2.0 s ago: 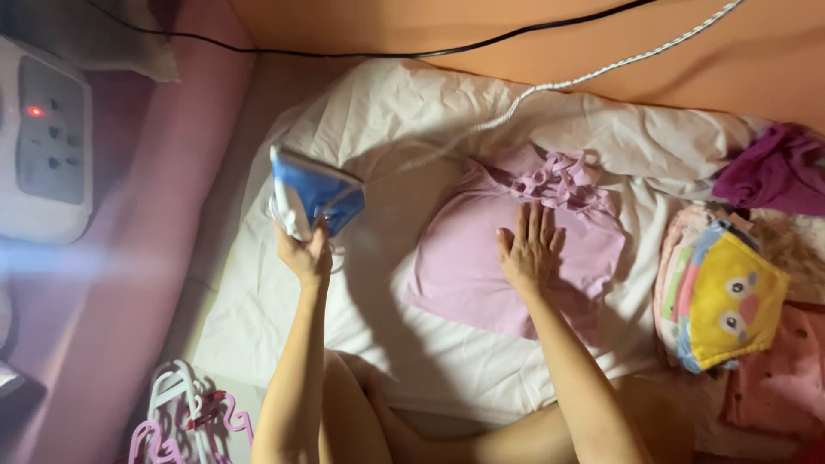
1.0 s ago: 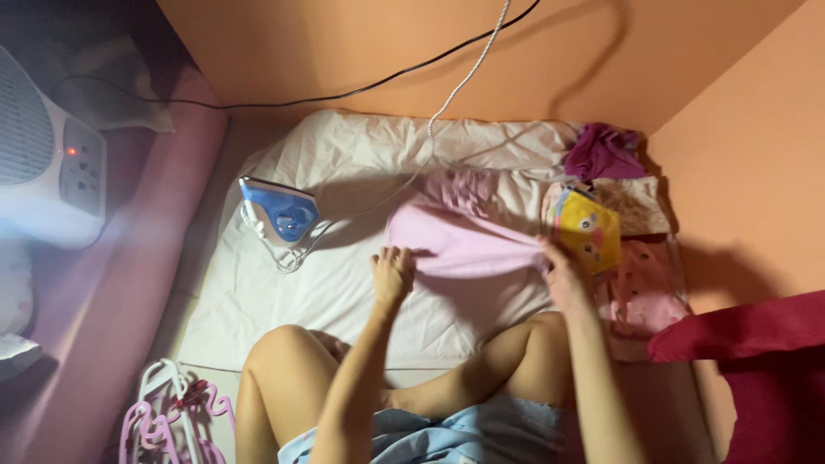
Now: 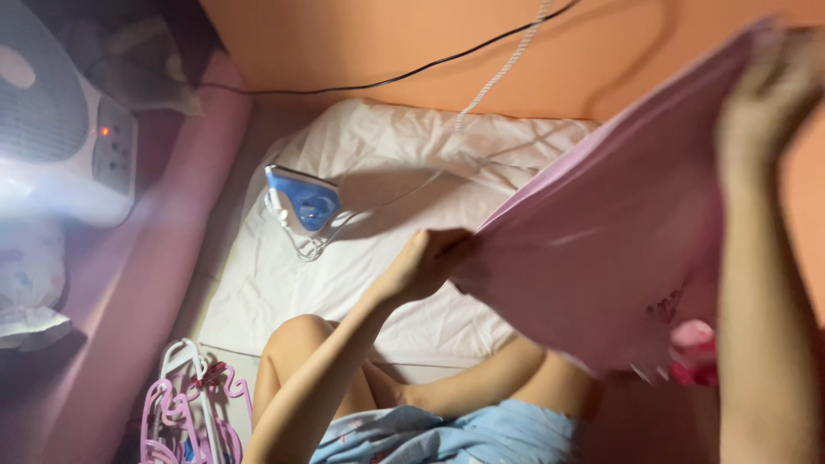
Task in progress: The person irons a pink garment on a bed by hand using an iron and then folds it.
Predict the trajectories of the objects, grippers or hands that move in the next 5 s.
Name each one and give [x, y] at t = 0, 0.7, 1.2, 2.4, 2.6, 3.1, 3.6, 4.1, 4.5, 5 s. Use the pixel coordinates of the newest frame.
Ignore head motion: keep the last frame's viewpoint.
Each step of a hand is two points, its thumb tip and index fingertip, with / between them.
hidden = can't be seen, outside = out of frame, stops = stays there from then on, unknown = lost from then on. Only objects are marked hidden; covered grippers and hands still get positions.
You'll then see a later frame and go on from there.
blue and white clothes iron: [302, 202] [302, 202] [302, 202] [362, 213] [364, 247] [392, 196] [389, 219] [407, 214] [440, 209] [419, 183]
light pink camisole top: [619, 238] [445, 263] [434, 261] [441, 254] [441, 254] [434, 254] [436, 260] [439, 268] stops
left hand: [471, 245]/[476, 252] [363, 269]/[364, 274] [311, 267]/[289, 265] [371, 216]/[367, 180] [377, 249]/[378, 214] [400, 196]/[395, 169] [393, 216]/[391, 188] [421, 214]/[410, 199] [448, 229]/[471, 210] [423, 204]/[443, 185]
right hand: [750, 47]/[747, 58] [453, 172]/[455, 173] [427, 207]/[433, 196] [452, 205]/[457, 191] [445, 191]/[450, 179] [432, 175]/[434, 172] [441, 183]/[444, 182] [506, 239]/[516, 244] [519, 248]/[520, 256] [536, 255]/[539, 257]

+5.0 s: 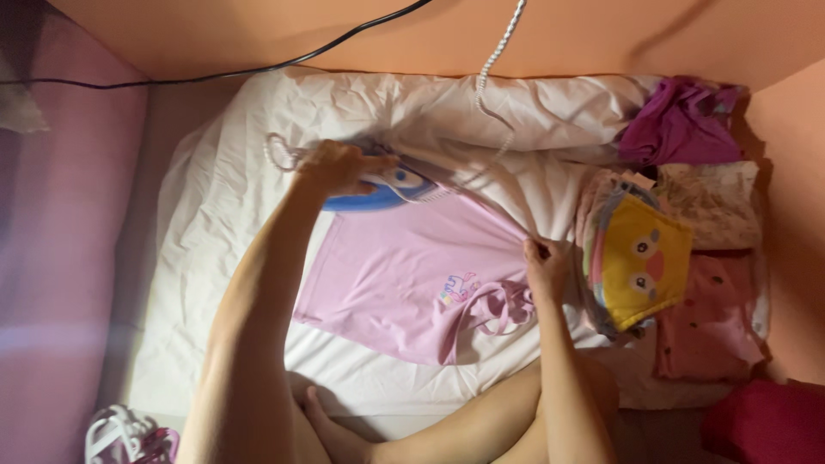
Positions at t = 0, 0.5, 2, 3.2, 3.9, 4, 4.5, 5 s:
blue and white clothes iron: [363, 178] [435, 209] [381, 235] [307, 227] [229, 206] [229, 213] [326, 262] [354, 276]
light pink camisole top: [410, 262] [413, 271] [425, 273] [412, 262] [411, 220] [408, 224] [435, 218] [439, 218]
left hand: [376, 198]/[400, 170] [452, 231]/[481, 209] [388, 262]/[421, 230] [326, 232]/[337, 194] [235, 211]/[213, 163] [241, 217]/[227, 172] [344, 271]/[351, 235] [365, 294]/[390, 265]
right hand: [527, 242]/[531, 241] [515, 248]/[518, 248] [557, 298]/[552, 300] [522, 268]/[529, 256] [424, 129]/[436, 116] [422, 136]/[437, 108] [484, 287]/[501, 283] [496, 285]/[516, 284]

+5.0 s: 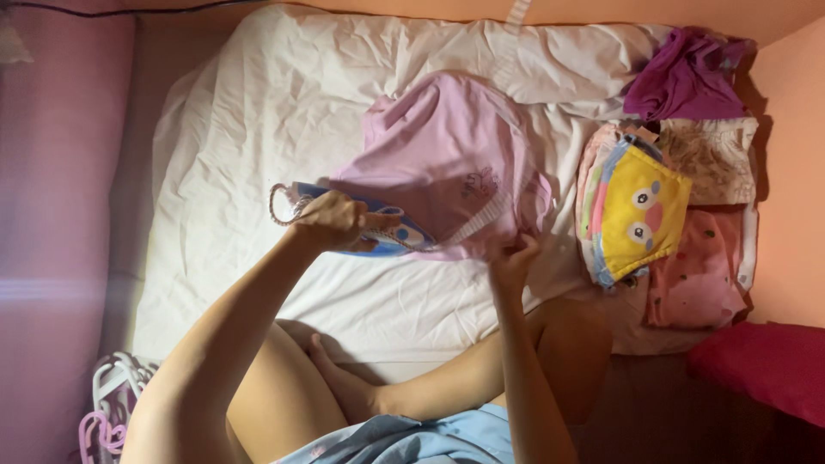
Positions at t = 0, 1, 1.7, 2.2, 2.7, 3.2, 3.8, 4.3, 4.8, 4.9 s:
blue and white clothes iron: [361, 223] [403, 222] [380, 229] [368, 221] [473, 202] [300, 209] [111, 154] [126, 207] [103, 228] [103, 228]
light pink camisole top: [445, 168] [439, 164] [434, 164] [442, 170] [442, 152] [440, 178] [423, 171] [423, 171] [446, 198] [449, 220]
left hand: [372, 241]/[398, 211] [421, 246]/[448, 216] [394, 261]/[422, 232] [397, 241]/[406, 205] [499, 216]/[519, 181] [314, 209]/[313, 168] [138, 175]/[97, 179] [196, 232]/[110, 227] [391, 264]/[370, 222] [389, 229]/[379, 215]
right hand: [502, 235]/[522, 234] [538, 211]/[546, 208] [542, 205]/[549, 205] [546, 211]/[553, 210] [546, 231]/[555, 228] [547, 231]/[557, 223] [394, 222]/[412, 187] [403, 245]/[414, 215] [456, 255]/[458, 248] [467, 262]/[473, 254]

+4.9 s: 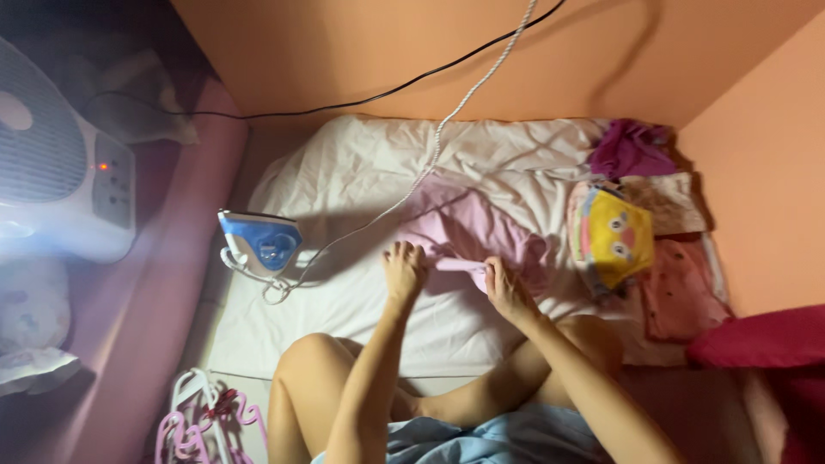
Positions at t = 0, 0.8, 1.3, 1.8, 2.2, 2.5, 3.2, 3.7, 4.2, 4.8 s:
light pink camisole top: [470, 235] [483, 231] [433, 265] [432, 273] [441, 266] [432, 261] [434, 261] [431, 264] [435, 259] [436, 251]
left hand: [425, 256]/[418, 246] [379, 153]/[368, 157] [366, 221]/[363, 221] [359, 252]/[344, 246] [361, 243]/[343, 241] [355, 246]/[342, 245] [363, 251]/[346, 252] [364, 256]/[348, 249] [353, 244]/[346, 239] [357, 250]/[344, 238]
right hand: [485, 273]/[489, 266] [614, 172]/[616, 157] [474, 221]/[478, 215] [492, 237]/[500, 215] [520, 217]/[526, 208] [491, 214]/[502, 216] [484, 226]/[487, 228] [482, 220]/[483, 223] [504, 203]/[511, 196] [521, 194]/[525, 187]

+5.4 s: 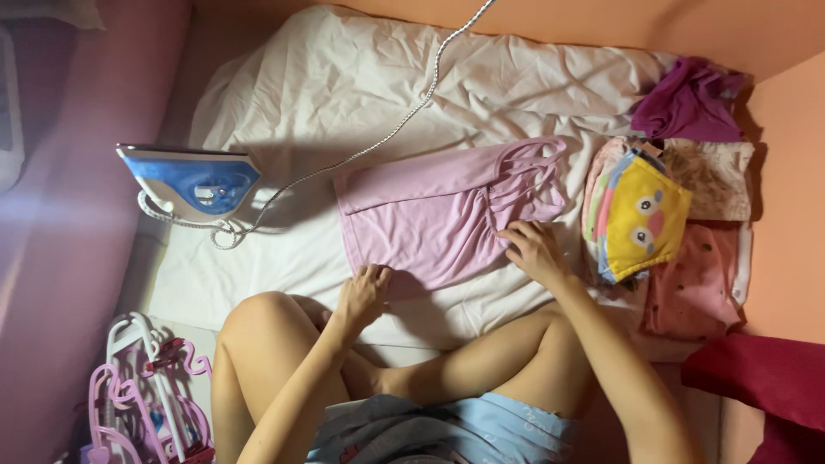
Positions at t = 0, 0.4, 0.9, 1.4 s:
left hand: [387, 299]/[389, 270] [372, 280]/[373, 280] [343, 220]/[341, 218] [345, 224]/[338, 219]
right hand: [507, 253]/[503, 235] [510, 246]/[510, 231] [493, 194]/[501, 184] [493, 202]/[501, 194]

